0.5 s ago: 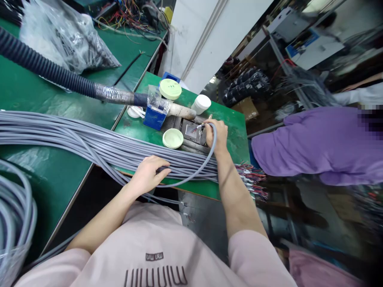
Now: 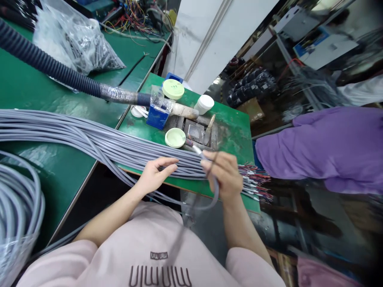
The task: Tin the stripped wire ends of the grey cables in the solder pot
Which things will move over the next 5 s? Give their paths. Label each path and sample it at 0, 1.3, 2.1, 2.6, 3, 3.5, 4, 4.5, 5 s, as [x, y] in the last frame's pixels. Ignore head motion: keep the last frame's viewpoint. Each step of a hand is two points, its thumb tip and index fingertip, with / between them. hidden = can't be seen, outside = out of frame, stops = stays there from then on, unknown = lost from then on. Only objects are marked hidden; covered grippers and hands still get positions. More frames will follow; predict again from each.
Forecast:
grey cable with stripped wire ends: [215, 190] [184, 203] [183, 202] [186, 200] [188, 197] [188, 198] [211, 220] [199, 212] hidden
grey cable with stripped wire ends: hidden hidden hidden hidden hidden hidden [193, 178] [223, 185] [200, 192]
left hand: [177, 167]/[179, 163] [191, 189]/[178, 199] [188, 189]/[179, 197] [185, 187]/[185, 196] [185, 184]/[185, 196] [189, 186]/[186, 199] [186, 180]/[186, 174] [193, 188]/[195, 186] [198, 183]/[195, 176]
right hand: [205, 168]/[199, 162] [183, 200]/[179, 210] [181, 200]/[180, 209] [182, 200]/[181, 203] [184, 197]/[182, 203] [185, 197]/[181, 204] [214, 221]/[216, 231] [258, 184]/[244, 173] [200, 201]/[191, 198]

